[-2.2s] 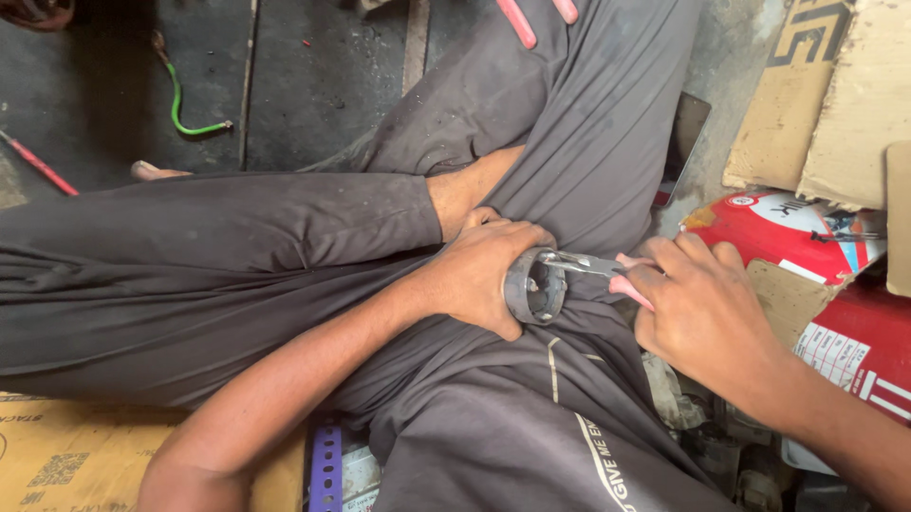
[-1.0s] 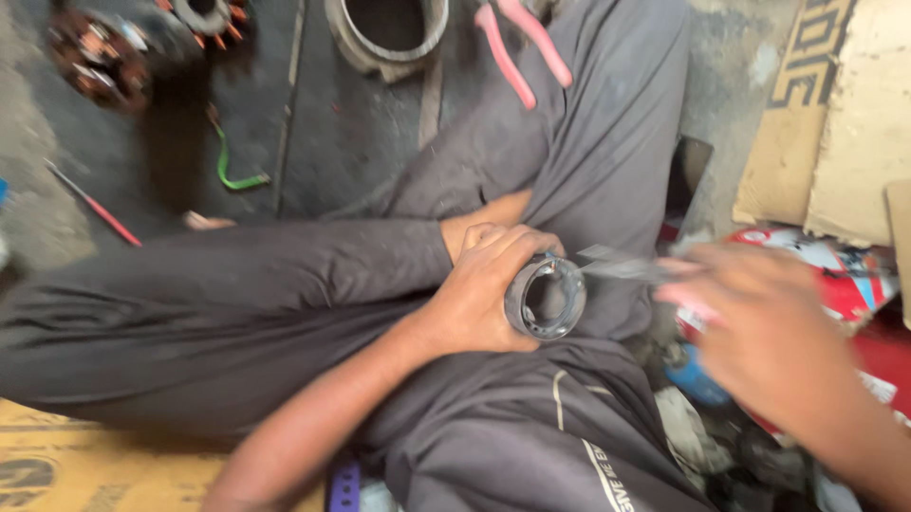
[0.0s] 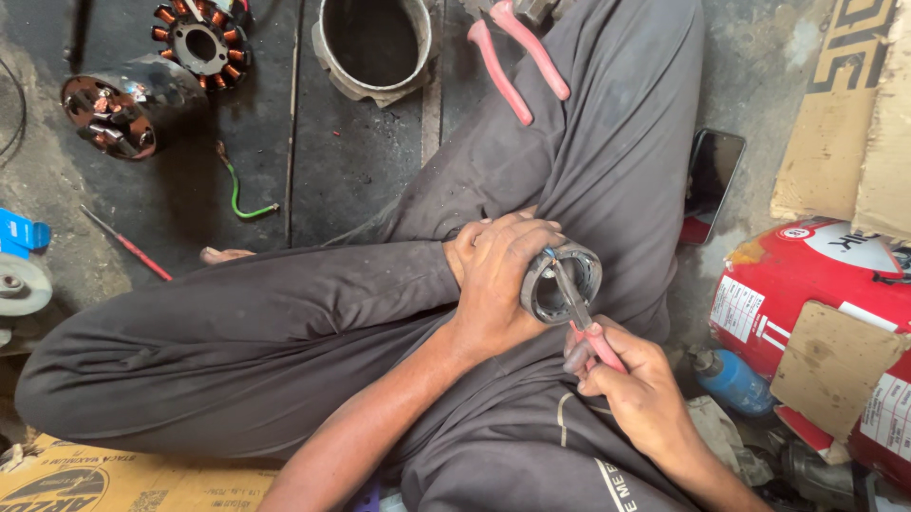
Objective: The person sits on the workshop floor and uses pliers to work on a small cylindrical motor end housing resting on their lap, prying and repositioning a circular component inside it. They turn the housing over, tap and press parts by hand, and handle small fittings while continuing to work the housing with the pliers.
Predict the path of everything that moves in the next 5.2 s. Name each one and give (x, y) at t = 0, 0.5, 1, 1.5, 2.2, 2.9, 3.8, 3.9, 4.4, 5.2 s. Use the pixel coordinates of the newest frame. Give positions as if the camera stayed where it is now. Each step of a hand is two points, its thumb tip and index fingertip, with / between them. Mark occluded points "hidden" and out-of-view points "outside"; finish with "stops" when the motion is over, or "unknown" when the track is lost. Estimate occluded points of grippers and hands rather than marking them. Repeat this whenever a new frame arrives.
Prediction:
small dark cylindrical motor housing: (559, 282) (556, 278) (548, 264) (547, 267) (546, 258) (543, 256) (540, 248) (541, 246) (546, 246) (386, 155)
pink-handled needle-nose pliers: (585, 327) (580, 320) (558, 296) (555, 295) (551, 282) (555, 278) (624, 234) (619, 232) (665, 158) outside
left hand: (574, 294)/(555, 235) (563, 292)/(551, 231) (559, 287)/(537, 220) (558, 286)/(535, 219) (555, 277)/(533, 213) (553, 275)/(531, 207) (523, 229)/(531, 197) (523, 229)/(531, 199) (544, 273)/(539, 188) (408, 185)/(355, 143)
right hand: (587, 384)/(580, 371) (586, 381)/(573, 365) (559, 337)/(553, 336) (556, 313)/(549, 333) (546, 314)/(544, 311) (554, 296)/(550, 308) (626, 267)/(618, 259) (625, 268)/(618, 259) (658, 199)/(653, 185) outside

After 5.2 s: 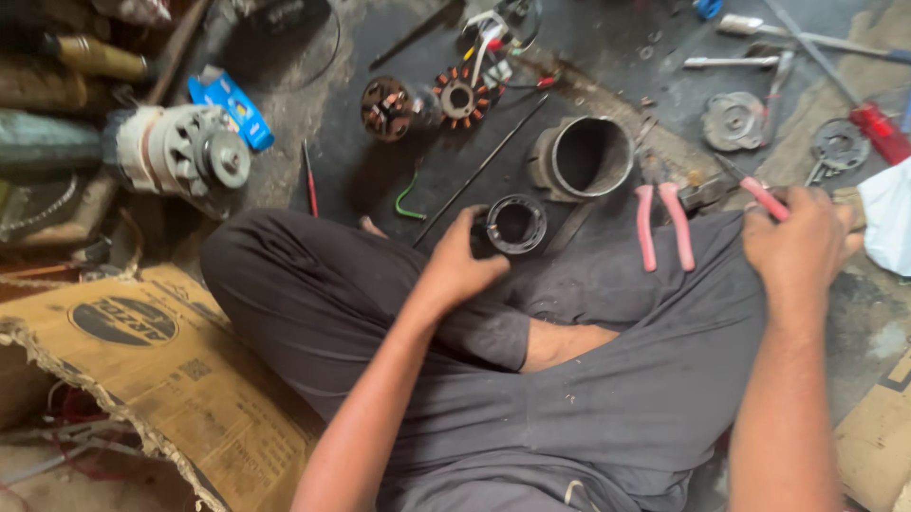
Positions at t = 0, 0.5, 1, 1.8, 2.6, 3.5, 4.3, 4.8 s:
small dark cylindrical motor housing: (511, 228) (523, 226) (523, 226) (530, 247) (558, 232) (564, 210) (558, 199) (556, 202)
pink-handled needle-nose pliers: (754, 189) (743, 168) stops
pink-handled combination pliers: (660, 208) (660, 208) (660, 208) (675, 207) (607, 372) (587, 325) (576, 318) (579, 319)
left hand: (502, 260)/(484, 207) (495, 235)/(491, 224) (502, 239)/(497, 230) (505, 287)/(539, 205) (545, 249)/(572, 206) (576, 220)/(599, 195) (561, 215)/(581, 185) (556, 217)/(578, 185)
right hand: (752, 211)/(772, 196) (555, 264)/(548, 248) (510, 248)/(513, 239) (665, 240)/(693, 221) (656, 428)/(615, 399) (616, 371)/(607, 339) (599, 369)/(592, 337) (596, 371)/(595, 337)

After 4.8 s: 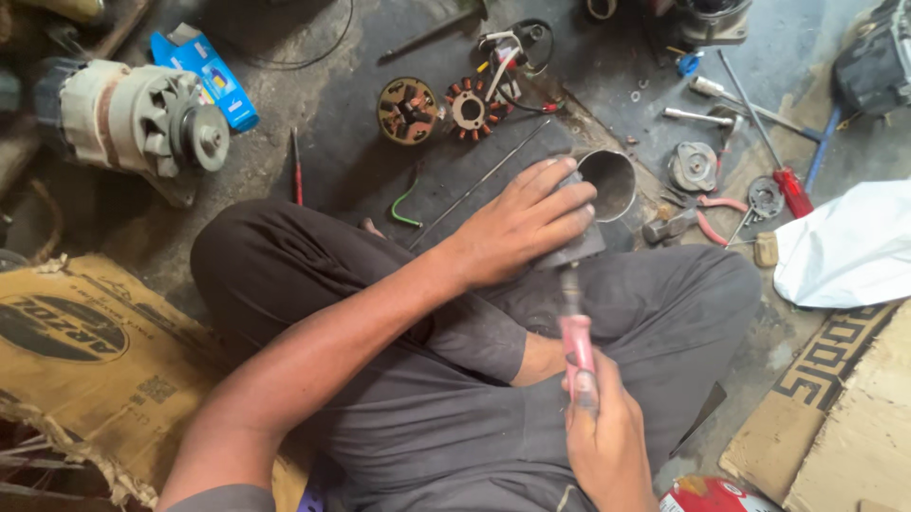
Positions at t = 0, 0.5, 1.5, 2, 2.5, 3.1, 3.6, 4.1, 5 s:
small dark cylindrical motor housing: (565, 225) (557, 229) (540, 190) (545, 190) (549, 199) (546, 197) (557, 207) (556, 211) (510, 235)
pink-handled combination pliers: (576, 336) (576, 339) (606, 317) (594, 298) (588, 311) (616, 325) (596, 322) (593, 325) (682, 343)
left hand: (556, 238)/(582, 210) (553, 241)/(577, 214) (530, 206)/(549, 149) (534, 204)/(564, 167) (538, 215)/(567, 181) (536, 218)/(557, 152) (540, 216)/(574, 187) (539, 220)/(576, 194) (510, 255)/(508, 202)
right hand: (583, 384)/(578, 351) (584, 376)/(576, 348) (617, 366)/(647, 308) (600, 355)/(610, 292) (588, 372)/(603, 298) (605, 383)/(638, 332) (599, 380)/(612, 317) (593, 383)/(606, 317) (668, 396)/(693, 379)

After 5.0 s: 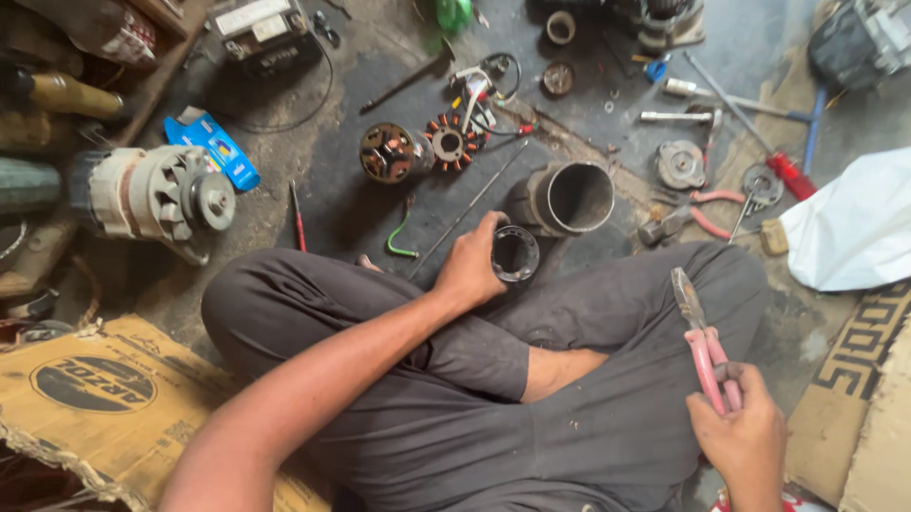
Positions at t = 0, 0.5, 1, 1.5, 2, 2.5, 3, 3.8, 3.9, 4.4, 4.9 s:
small dark cylindrical motor housing: (511, 253) (497, 262) (504, 261) (507, 260) (512, 254) (519, 258) (565, 275) (571, 278) (575, 277) (560, 272) (476, 198)
pink-handled combination pliers: (703, 343) (685, 336) (682, 332) (684, 329) (690, 332) (625, 339) (654, 373) (589, 336) (593, 336) (620, 349) (588, 422)
left hand: (513, 273)/(504, 222) (501, 283)/(498, 273) (510, 298)/(504, 283) (495, 289)/(509, 272) (503, 287)/(516, 255) (509, 289)/(520, 216) (551, 288)/(580, 243) (556, 291)/(605, 254) (555, 301)/(605, 257) (544, 309)/(589, 247) (483, 216)/(497, 174)
right hand: (698, 400)/(722, 379) (666, 385)/(683, 371) (665, 382)/(679, 372) (668, 379)/(679, 351) (678, 384)/(689, 351) (678, 368)/(637, 351) (724, 425)/(706, 370) (656, 385)/(633, 337) (662, 394)/(633, 338) (680, 407)/(675, 362) (765, 296)/(786, 288)

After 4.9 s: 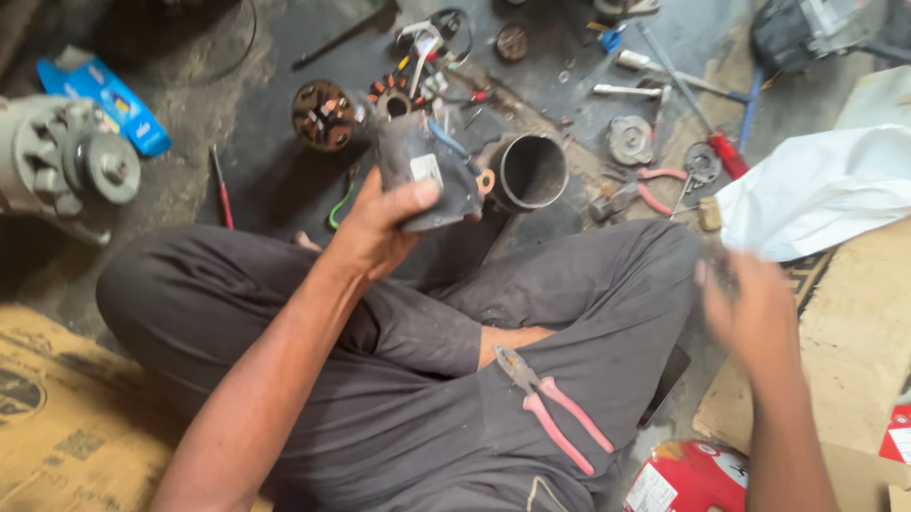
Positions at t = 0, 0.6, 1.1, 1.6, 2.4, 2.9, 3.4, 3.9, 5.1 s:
small dark cylindrical motor housing: (428, 172) (480, 210) (476, 180) (480, 179) (479, 184) (483, 205) (478, 241) (462, 254) (490, 239)
pink-handled needle-nose pliers: (643, 182) (710, 188) (527, 275) (509, 265) (516, 269) (587, 331) (542, 314) (539, 307) (551, 276)
left hand: (437, 192)/(451, 145) (466, 213)/(504, 167) (471, 188)/(509, 164) (481, 187)/(517, 164) (469, 190)/(515, 169) (501, 242)/(494, 157) (462, 262)/(489, 203) (471, 283)/(419, 245) (492, 254)/(472, 199)
right hand: (700, 269)/(719, 261) (698, 195)/(719, 180) (564, 296)/(554, 282) (535, 283)/(535, 265) (536, 287)/(533, 272) (577, 378)/(579, 351) (548, 331)/(537, 341) (551, 324)/(527, 322) (586, 306)/(566, 292)

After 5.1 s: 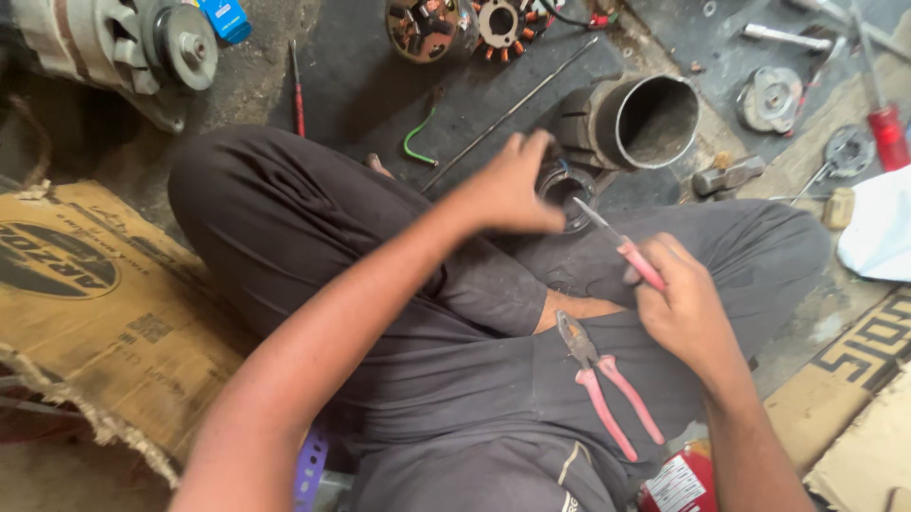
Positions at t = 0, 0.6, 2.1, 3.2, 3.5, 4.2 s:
small dark cylindrical motor housing: (564, 196) (575, 215) (582, 219) stops
pink-handled needle-nose pliers: (629, 250) (673, 230) (668, 211) (665, 208) (667, 210) (660, 205)
left hand: (563, 213)/(553, 148) (584, 212)/(590, 181) (598, 210)/(599, 183) (597, 219)/(597, 189) (598, 215)/(597, 188) (588, 213)/(595, 188)
right hand: (656, 289)/(637, 270) (712, 272)/(689, 225) (709, 233)/(693, 223) (709, 230)/(698, 214) (695, 229)/(687, 215) (685, 218)/(704, 220)

